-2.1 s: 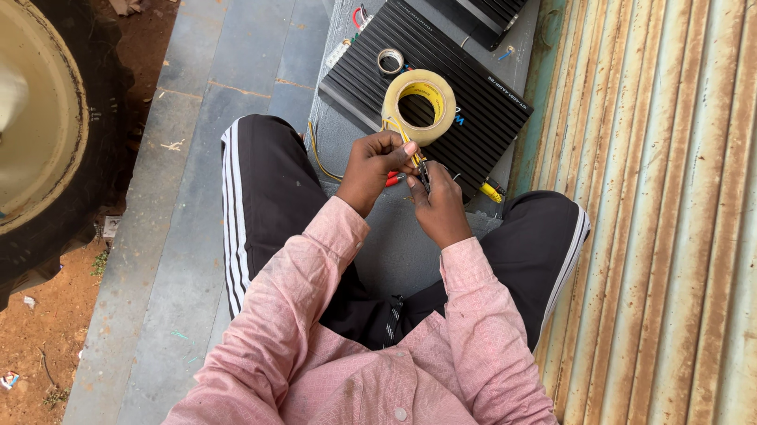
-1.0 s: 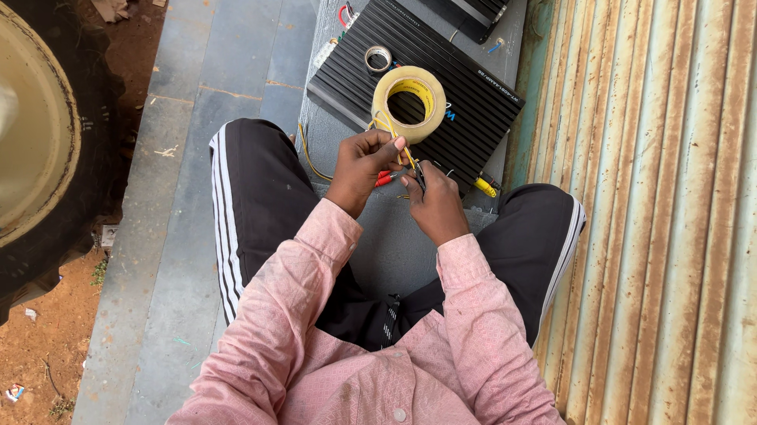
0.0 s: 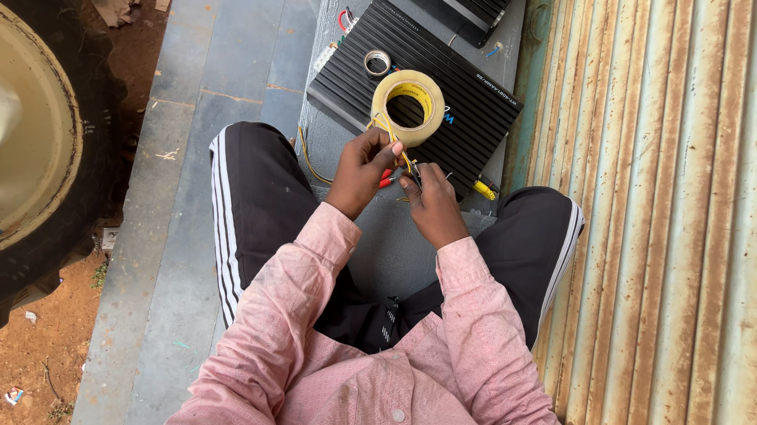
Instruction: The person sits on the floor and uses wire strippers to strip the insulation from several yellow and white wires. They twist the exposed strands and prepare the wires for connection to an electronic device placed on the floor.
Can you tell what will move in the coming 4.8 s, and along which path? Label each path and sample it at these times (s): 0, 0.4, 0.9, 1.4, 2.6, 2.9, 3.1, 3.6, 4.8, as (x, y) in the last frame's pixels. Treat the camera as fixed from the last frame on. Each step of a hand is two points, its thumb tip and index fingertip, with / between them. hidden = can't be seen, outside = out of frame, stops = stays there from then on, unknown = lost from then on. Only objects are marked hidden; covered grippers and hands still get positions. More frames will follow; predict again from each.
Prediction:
bundle of yellow and white wires: (397, 146) (401, 147) (400, 147) (399, 148) (394, 146) (395, 148) (396, 147) (386, 142) (380, 139)
left hand: (401, 144)/(395, 156) (406, 145)/(398, 158) (406, 148)/(396, 159) (403, 146)/(399, 157) (398, 143)/(395, 154) (401, 145)/(394, 157) (401, 145)/(394, 157) (388, 136)/(389, 147) (381, 131)/(386, 141)
right hand: (402, 180)/(413, 178) (399, 180)/(413, 184) (402, 180)/(408, 176) (400, 185)/(406, 177) (398, 175)/(402, 177) (394, 177)/(404, 182) (387, 181)/(404, 183) (396, 178)/(407, 175) (399, 190)/(395, 175)

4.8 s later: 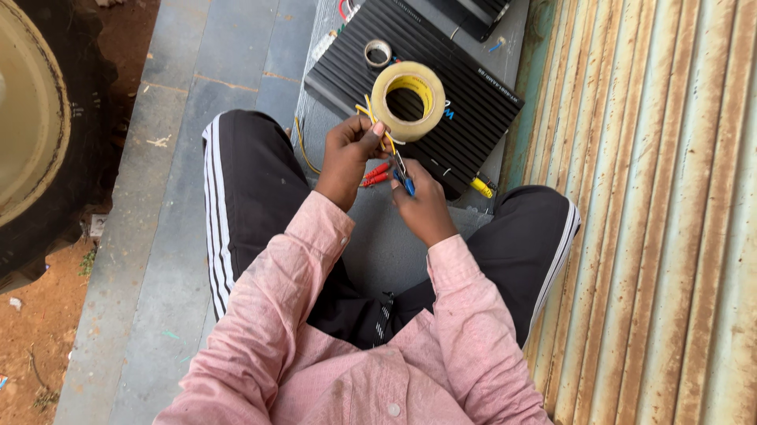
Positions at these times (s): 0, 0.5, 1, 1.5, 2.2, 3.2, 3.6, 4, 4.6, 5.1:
blue-handled wire strippers: (403, 176) (410, 172) (408, 174) (410, 172) (408, 175) (410, 175) (412, 177) (411, 173) (414, 167) (419, 170)
bundle of yellow and white wires: (380, 130) (380, 129) (383, 133) (385, 134) (385, 133) (387, 136) (387, 138) (385, 134) (388, 137) (398, 143)
left hand: (381, 122)/(386, 133) (382, 123)/(387, 132) (384, 125)/(388, 136) (388, 128)/(389, 137) (387, 127)/(389, 140) (390, 133)/(393, 142) (392, 133)/(394, 143) (388, 129)/(394, 142) (396, 137)/(395, 153) (410, 165)/(393, 174)
right hand: (398, 183)/(394, 168) (399, 176)/(397, 156) (395, 177)/(394, 157) (398, 175)/(396, 157) (391, 172)/(392, 160) (394, 172)/(399, 165) (393, 172)/(407, 176) (394, 170)/(406, 170) (402, 168)/(411, 169) (406, 175)/(414, 173)

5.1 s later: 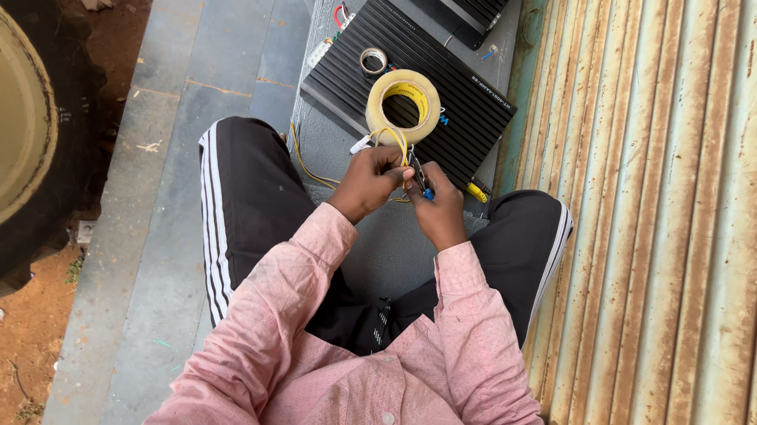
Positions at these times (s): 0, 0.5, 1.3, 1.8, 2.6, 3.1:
blue-handled wire strippers: (420, 176) (462, 162) (433, 179) (434, 177) (423, 202) (414, 211)
bundle of yellow and white wires: (400, 149) (425, 173) (404, 175) (402, 174) (395, 183) (396, 196)
left hand: (411, 171)/(394, 180) (397, 151)/(391, 162) (410, 161)/(417, 151) (404, 164)/(415, 152) (416, 195)/(389, 183) (409, 198)/(389, 204)
right hand: (407, 180)/(416, 179) (448, 161)/(453, 164) (421, 176)/(423, 166) (420, 176)/(424, 173) (415, 199)/(420, 188) (416, 199)/(418, 197)

